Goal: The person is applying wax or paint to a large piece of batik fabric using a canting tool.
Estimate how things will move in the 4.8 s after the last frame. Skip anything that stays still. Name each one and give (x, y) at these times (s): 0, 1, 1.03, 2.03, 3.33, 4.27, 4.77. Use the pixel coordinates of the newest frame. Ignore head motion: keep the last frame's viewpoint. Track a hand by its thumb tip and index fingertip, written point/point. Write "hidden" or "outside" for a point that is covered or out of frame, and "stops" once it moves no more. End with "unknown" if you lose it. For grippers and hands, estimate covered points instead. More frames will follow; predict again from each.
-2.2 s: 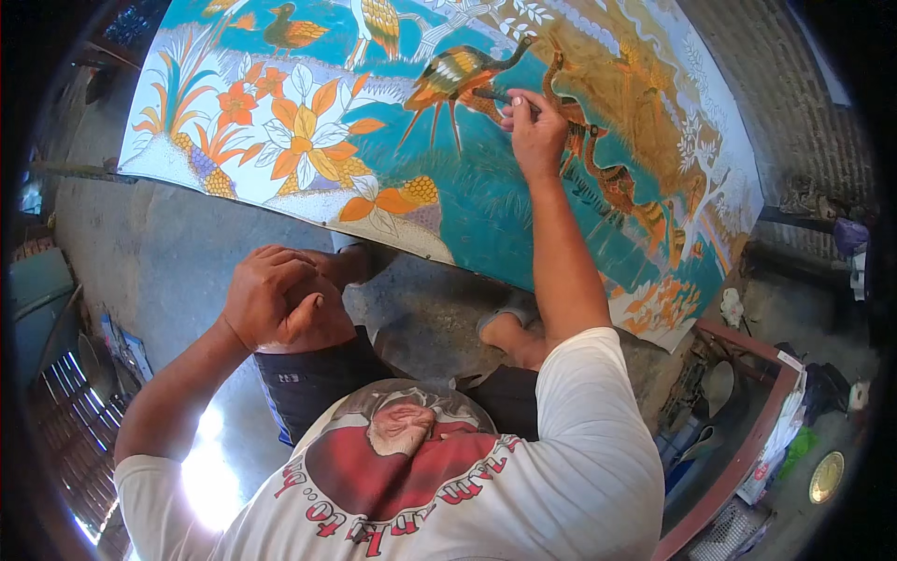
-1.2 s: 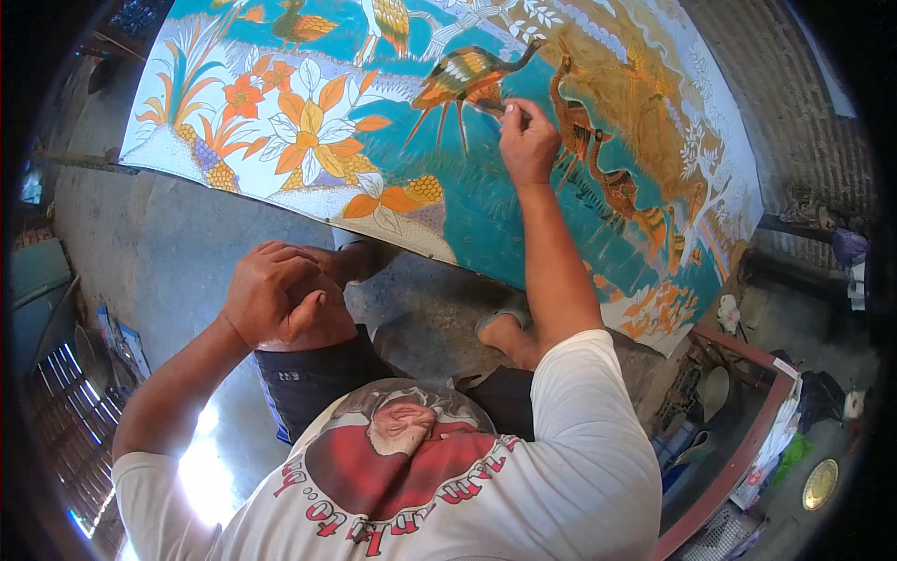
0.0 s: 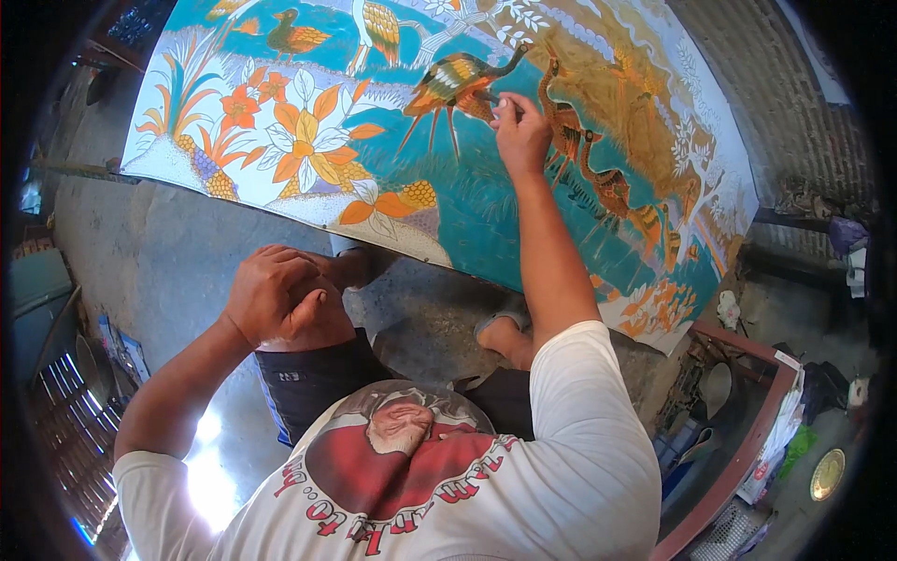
dark thin wax brush: (493, 100) hidden hidden (678, 434) (506, 97) (538, 158) (595, 452)
left hand: (316, 301)/(313, 278) (315, 254)/(302, 250) (314, 248)/(299, 241) (385, 313)/(365, 285) (477, 346)/(451, 319) (471, 325)/(446, 299) (436, 296)/(415, 281)
right hand: (504, 102)/(501, 102) (567, 475)/(565, 464) (561, 476)/(558, 467) (674, 456)/(677, 440) (527, 103)/(520, 98) (580, 180)/(569, 170) (603, 454)/(600, 448)

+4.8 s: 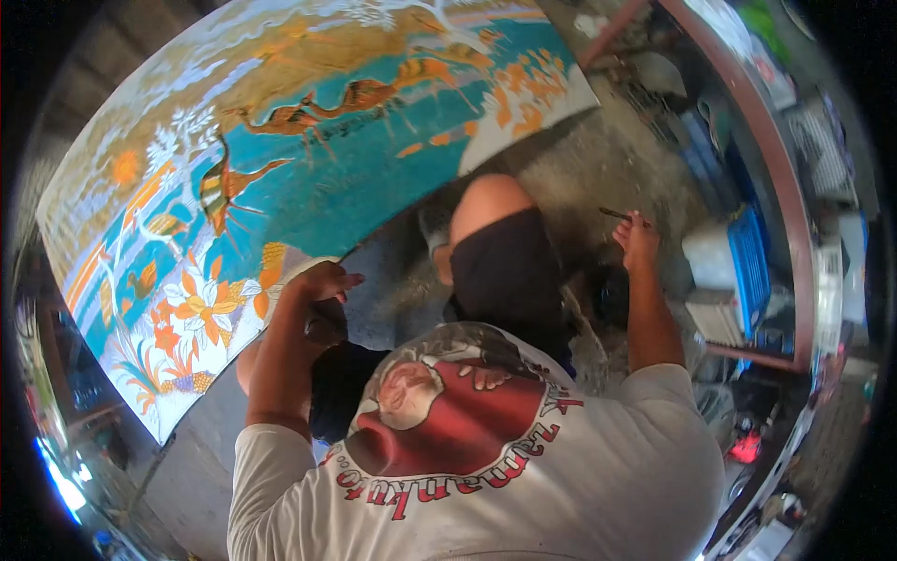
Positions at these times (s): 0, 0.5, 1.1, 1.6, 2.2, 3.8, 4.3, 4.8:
dark thin wax brush: (621, 216) hidden hidden (308, 83) (245, 171) (252, 162) (574, 148) (590, 145)
left hand: (354, 283)/(343, 292) (341, 314)/(350, 293) (353, 296)/(341, 311) (363, 274)/(348, 288) (365, 282)/(347, 297) (356, 256)/(345, 257) (357, 256)/(326, 232) (340, 269)/(335, 258)
right hand: (627, 209)/(621, 209) (624, 317)/(629, 310) (676, 244)/(668, 244) (349, 70)/(329, 73) (258, 163)/(255, 163) (271, 139)/(265, 145) (601, 147)/(592, 144) (644, 306)/(645, 301)

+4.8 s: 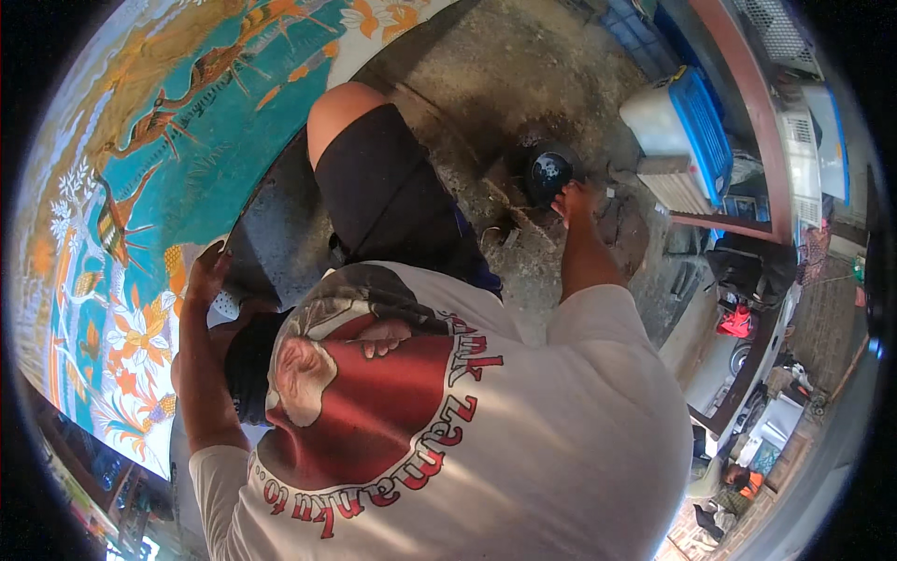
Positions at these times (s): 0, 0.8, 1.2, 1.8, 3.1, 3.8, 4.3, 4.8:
dark thin wax brush: (441, 28) (470, 11) (93, 188) (102, 215) (469, 70) (499, 55) (526, 42) (83, 174)
left hand: (228, 254)/(223, 244) (242, 251)/(228, 240) (220, 240)/(213, 234) (220, 249)/(220, 244) (228, 242)/(222, 247) (211, 290)/(212, 292) (238, 268)/(230, 268) (216, 241)/(213, 239)
right hand: (565, 185)/(565, 179) (506, 21)/(481, 13) (103, 162)/(98, 167) (105, 200)/(103, 204) (496, 65)/(487, 66) (529, 188)/(527, 187) (554, 59)/(534, 50) (91, 138)/(88, 148)

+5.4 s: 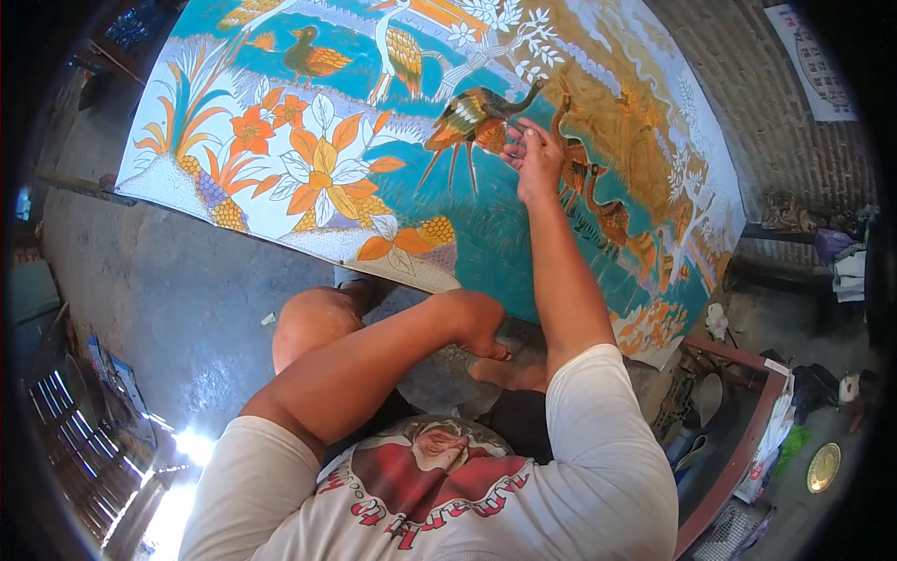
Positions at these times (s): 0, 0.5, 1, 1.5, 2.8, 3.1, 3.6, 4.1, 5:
dark thin wax brush: (507, 119) (508, 124) (514, 133) (636, 290) hidden (621, 486) (671, 236) (497, 119) (501, 125)
left hand: (500, 359)/(482, 335) (501, 359)/(486, 333) (504, 354)/(488, 328) (494, 322)/(478, 303) (419, 315)/(413, 300) (450, 335)/(425, 312) (470, 354)/(445, 329) (498, 374)/(467, 357) (502, 375)/(471, 358)
right hand: (527, 129)/(520, 119) (530, 132)/(521, 124) (541, 140)/(530, 133) (658, 322)/(650, 307) (544, 509)/(542, 503) (616, 502)/(620, 492) (694, 287)/(686, 260) (519, 129)/(511, 122) (528, 142)/(520, 133)

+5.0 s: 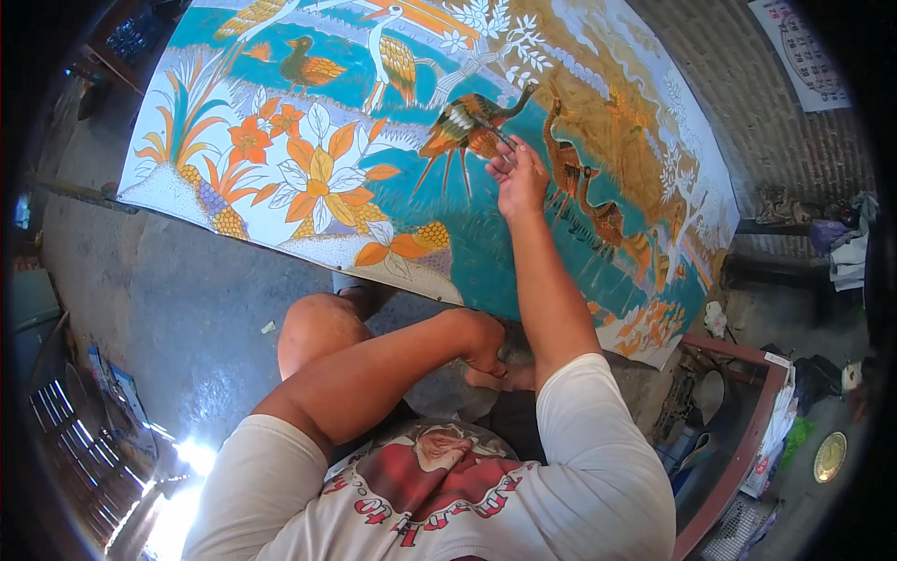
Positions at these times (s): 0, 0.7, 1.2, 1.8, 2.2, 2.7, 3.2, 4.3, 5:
dark thin wax brush: (495, 132) (491, 122) (492, 119) (560, 222) (624, 453) hidden hidden (487, 124) (491, 135)
left hand: (501, 377)/(470, 361) (500, 379)/(473, 359) (502, 378)/(473, 359) (496, 364)/(471, 344) (466, 337)/(442, 316) (428, 311)/(415, 304) (403, 308)/(392, 298) (493, 376)/(462, 353) (496, 375)/(470, 353)
right hand: (521, 147)/(513, 139) (512, 128)/(502, 121) (513, 126)/(504, 119) (602, 250)/(587, 235) (641, 469)/(635, 459) (535, 502)/(537, 497) (534, 487)/(531, 478) (502, 133)/(498, 123) (510, 139)/(505, 133)

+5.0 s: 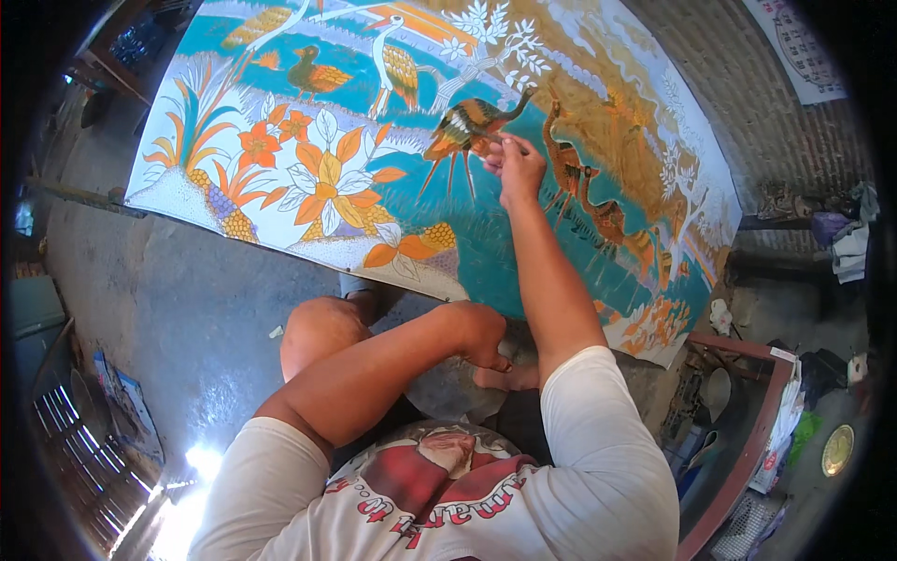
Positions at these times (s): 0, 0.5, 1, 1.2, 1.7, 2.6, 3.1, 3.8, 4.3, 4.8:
dark thin wax brush: (489, 136) (633, 331) hidden hidden hidden (506, 142) (482, 147) (468, 156) (541, 191) (621, 443)
left hand: (502, 371)/(476, 350) (502, 347)/(479, 326) (430, 309)/(417, 298) (443, 311)/(422, 308) (322, 317)/(318, 290) (383, 334)/(373, 311) (381, 330)/(365, 314) (379, 330)/(365, 311) (372, 315)/(354, 301) (338, 304)/(310, 289)
right hand: (508, 140)/(503, 134) (651, 352)/(647, 340) (577, 490)/(575, 482) (550, 506)/(549, 502) (559, 518)/(562, 509) (531, 155)/(523, 149) (500, 156)/(495, 149) (489, 167)/(482, 160) (571, 222)/(558, 207) (627, 456)/(622, 448)

